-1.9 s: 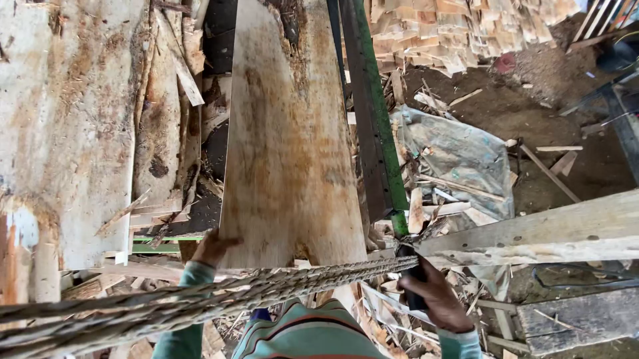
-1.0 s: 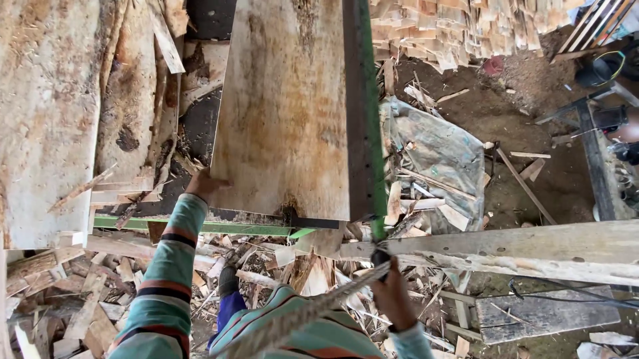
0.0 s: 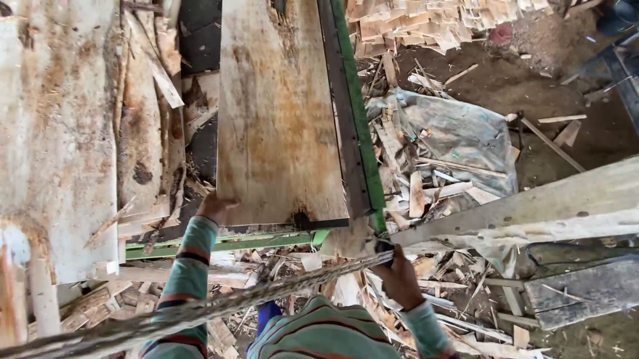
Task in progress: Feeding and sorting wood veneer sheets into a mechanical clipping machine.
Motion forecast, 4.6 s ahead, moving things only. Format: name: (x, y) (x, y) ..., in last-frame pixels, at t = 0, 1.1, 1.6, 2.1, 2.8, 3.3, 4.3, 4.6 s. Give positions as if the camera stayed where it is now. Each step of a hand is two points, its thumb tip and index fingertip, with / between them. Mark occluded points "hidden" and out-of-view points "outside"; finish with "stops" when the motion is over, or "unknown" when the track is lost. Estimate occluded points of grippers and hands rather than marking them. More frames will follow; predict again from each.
tapered veneer sheet with a split end: (278, 105) (270, 150) (253, 139) (231, 157) outside outside hidden hidden
green clipper blade lever: (357, 125) (286, 51) stops
left hand: (237, 198)/(233, 191) (225, 257)/(233, 244) (175, 244)/(187, 221) (188, 279)/(189, 253) outside outside (108, 274)/(98, 265) (61, 297)/(11, 298)
right hand: (373, 263)/(382, 251) (361, 268)/(368, 255) (326, 268)/(323, 260) (323, 281)/(319, 258) (133, 267)/(116, 255) outside (245, 284)/(246, 276) (175, 263)/(182, 246)

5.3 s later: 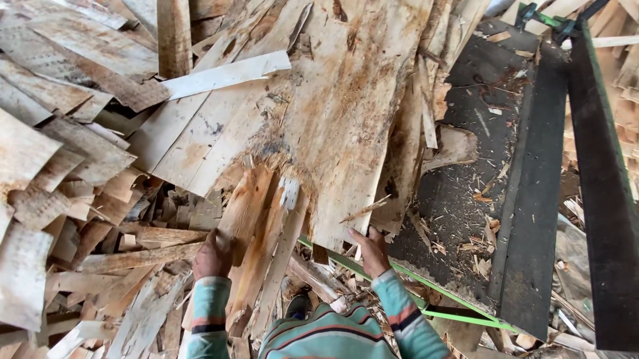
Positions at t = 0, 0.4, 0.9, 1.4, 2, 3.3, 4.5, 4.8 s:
wide veneer sheet with a ragged notch: (334, 105) (330, 101) (329, 110) (350, 63) (369, 54) outside (529, 154) (507, 164)
long veneer strip with knot holes: hidden hidden hidden hidden hidden hidden (526, 238) (518, 221)
left hand: (236, 239)/(216, 229) (232, 238)/(207, 227) (212, 190)/(207, 188) (266, 179)/(262, 176) (278, 167)/(271, 163) (498, 235)/(504, 240) (293, 216)/(322, 212) (328, 239)/(342, 237)
right hand: (351, 228)/(369, 225) (381, 214)/(378, 213) (378, 226)/(399, 224) (439, 136)/(436, 127) (423, 169)/(426, 164) unknown

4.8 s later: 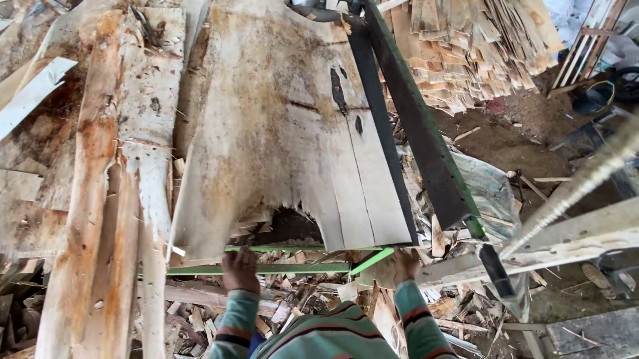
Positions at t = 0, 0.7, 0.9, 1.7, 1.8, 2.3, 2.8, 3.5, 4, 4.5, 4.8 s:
wide veneer sheet with a ragged notch: (280, 130) (368, 177) (387, 181) (327, 121) (323, 115) (294, 135) (290, 142) (290, 142) (334, 132) (359, 131) (404, 120)
long veneer strip with knot holes: (371, 160) (362, 175) (368, 167) (428, 94) (452, 71) (357, 133) (328, 166) (167, 172) stops
left hand: (224, 257)/(239, 248) (321, 254)/(319, 258) (331, 245)/(319, 231) (354, 240)/(336, 212) (354, 240)/(337, 212) (356, 237)/(340, 212) (330, 230)/(322, 217) (141, 261)/(115, 244) (278, 262)/(279, 258) (278, 231)/(286, 234) (296, 223)/(306, 227)
right hand: (395, 246)/(404, 245) (387, 237)/(396, 239) (390, 224)/(401, 223) (483, 117)/(491, 109) (510, 104)/(523, 88) (400, 199)/(407, 197) (351, 282)/(347, 273) (347, 272)/(353, 266) (351, 246)/(351, 252) (372, 232)/(368, 226) (403, 273)/(402, 261)

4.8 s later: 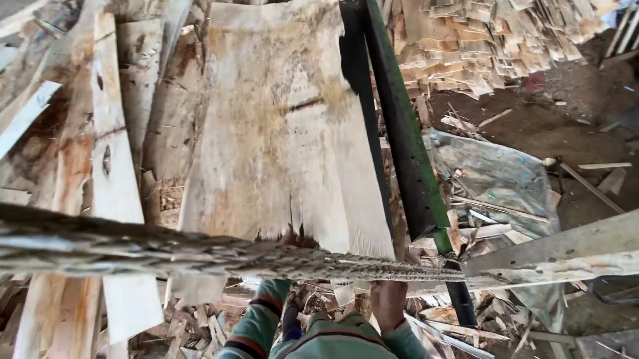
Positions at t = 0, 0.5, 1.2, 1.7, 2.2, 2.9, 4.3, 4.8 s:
green clipper blade lever: (404, 135) (404, 135) (407, 146) (408, 134) (413, 132) (416, 125) (416, 153) (397, 161)
wide veneer sheet with a ragged notch: (280, 145) (281, 169) (312, 192) (313, 209) (317, 164) (346, 126) (328, 162) (324, 169)
left hand: (277, 224)/(290, 228) (314, 252)/(325, 256) (367, 306)/(362, 299) (376, 305)/(369, 297) (377, 276)/(373, 272) (371, 264)/(365, 260) (369, 246)/(361, 248) (369, 243)/(358, 244)
right hand: (381, 281)/(380, 268) (378, 321)/(384, 304) (446, 292)/(450, 291) (457, 289)/(464, 286) (464, 286)/(470, 287) (457, 287)/(457, 280) (460, 293)/(463, 275) (420, 300)/(428, 285)

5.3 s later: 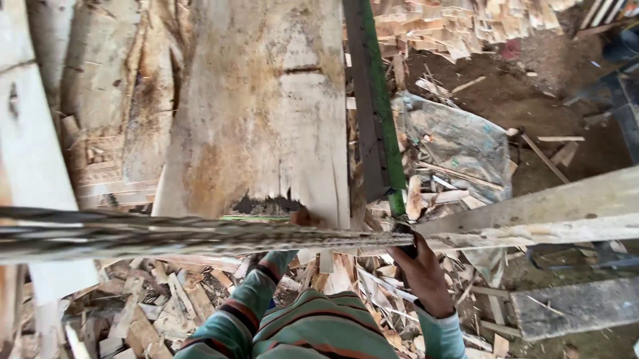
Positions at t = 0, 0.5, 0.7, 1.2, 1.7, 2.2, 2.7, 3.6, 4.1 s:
wide veneer sheet with a ragged notch: (260, 115) (268, 101) (267, 102) (258, 126) (263, 118) (245, 101) (263, 114) stops
left hand: (297, 206)/(289, 209) (209, 202)/(207, 204) (182, 202)/(181, 204) (149, 241)/(147, 240) (166, 253)/(163, 250) (210, 243)/(215, 239) (151, 255)/(188, 242) (192, 247)/(190, 235) (168, 244)/(178, 222)
right hand: (394, 249)/(399, 231) (354, 249)/(356, 247) (345, 249)/(350, 241) (339, 281)/(340, 268) (345, 240)/(337, 220) (203, 203)/(206, 189) (232, 250)/(245, 217) (366, 268)/(365, 270) (398, 257)/(393, 253)

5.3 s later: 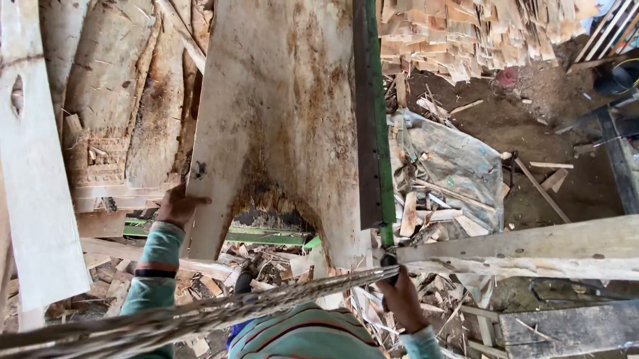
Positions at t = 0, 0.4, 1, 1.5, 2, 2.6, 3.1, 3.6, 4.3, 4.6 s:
green clipper blade lever: (373, 125) (382, 113) (393, 125) (397, 139) (382, 149) (409, 154) (398, 157) stops
wide veneer sheet with a ragged notch: (275, 115) (269, 102) (276, 100) (278, 105) (279, 112) (261, 124) (264, 125) (264, 125) (264, 125) (248, 104)
thin ragged veneer offcut: hidden hidden hidden (421, 244) (421, 244) (421, 244) (421, 244) (363, 237) (348, 258) hidden
left hand: (206, 198)/(201, 186) (208, 178)/(204, 165) (212, 177)/(203, 167) (206, 182)/(208, 177) (209, 193)/(195, 183) (179, 208)/(173, 194) (258, 247)/(262, 237) (318, 255)/(320, 253) (268, 241)/(261, 232) (180, 228)/(153, 220)
right hand: (379, 277)/(388, 267) (402, 269)/(404, 251) (408, 265)/(412, 249) (407, 271)/(418, 247) (374, 278)/(386, 265) (401, 284)/(408, 267) (399, 280)/(396, 265) (354, 243)/(353, 240) (366, 299)/(363, 290) (337, 253)/(335, 246)

